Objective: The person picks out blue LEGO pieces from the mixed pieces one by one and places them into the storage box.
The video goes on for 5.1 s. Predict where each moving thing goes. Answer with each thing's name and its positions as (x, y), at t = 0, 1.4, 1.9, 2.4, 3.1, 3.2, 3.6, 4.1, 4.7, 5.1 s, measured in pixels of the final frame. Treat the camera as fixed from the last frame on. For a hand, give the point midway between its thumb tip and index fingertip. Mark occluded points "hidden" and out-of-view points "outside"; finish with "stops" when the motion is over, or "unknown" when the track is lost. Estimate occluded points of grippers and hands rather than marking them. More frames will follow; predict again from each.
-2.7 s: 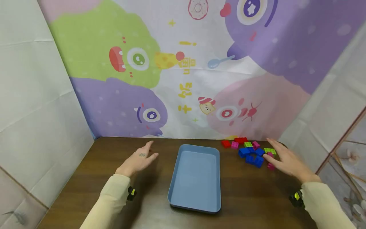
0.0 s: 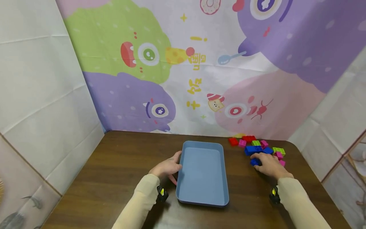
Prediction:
small blue square LEGO brick: (255, 162) (236, 160) (229, 160) (226, 160) (221, 160) (221, 160) (219, 161) (219, 164) stops
right hand: (247, 160) (229, 158) (222, 159) (220, 159) (216, 159) (215, 160) (213, 160) stops

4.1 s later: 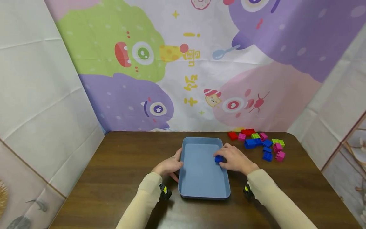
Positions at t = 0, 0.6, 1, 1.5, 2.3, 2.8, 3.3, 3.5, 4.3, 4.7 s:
right hand: (213, 158) (213, 158) (212, 158) (212, 158) (210, 155) (229, 152) (245, 151) (249, 152) (258, 153) (257, 155)

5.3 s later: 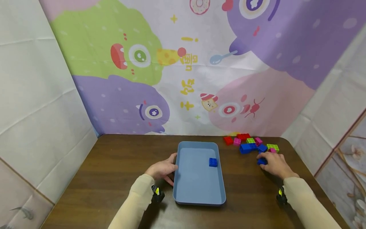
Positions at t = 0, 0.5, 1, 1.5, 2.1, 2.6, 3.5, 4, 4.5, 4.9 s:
small blue square LEGO brick: (262, 162) (261, 162) (257, 162) (251, 164) (243, 164) (238, 165) (230, 167) (228, 168) stops
right hand: (252, 160) (252, 161) (247, 161) (242, 162) (234, 164) (230, 164) (223, 167) (220, 167) stops

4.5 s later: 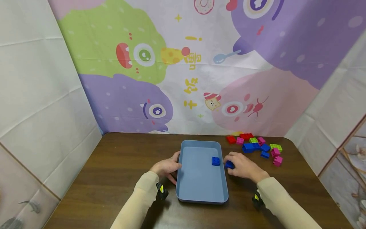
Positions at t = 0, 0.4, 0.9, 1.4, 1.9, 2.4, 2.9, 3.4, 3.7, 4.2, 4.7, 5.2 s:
small blue square LEGO brick: (229, 165) (228, 165) (224, 165) (219, 164) (218, 166) stops
right hand: (222, 165) (221, 164) (217, 164) (212, 163) (211, 165) (210, 165) (210, 166) (210, 167) stops

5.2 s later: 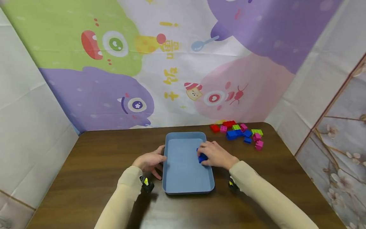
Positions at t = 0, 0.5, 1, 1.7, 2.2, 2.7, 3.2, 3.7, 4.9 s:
long blue LEGO brick: (232, 135) (232, 135) (232, 135) (229, 136) (229, 140) (229, 143) (228, 146) (221, 145) (207, 142)
right hand: (198, 159) (200, 153) (213, 149) (223, 140) (224, 139) (223, 142) (221, 144) (214, 143) (200, 141)

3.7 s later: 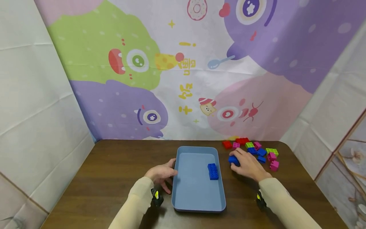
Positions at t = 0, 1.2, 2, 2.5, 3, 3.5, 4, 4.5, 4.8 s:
long blue LEGO brick: (234, 160) (219, 157) (215, 158) stops
right hand: (226, 158) (212, 155) (208, 155) (207, 155) stops

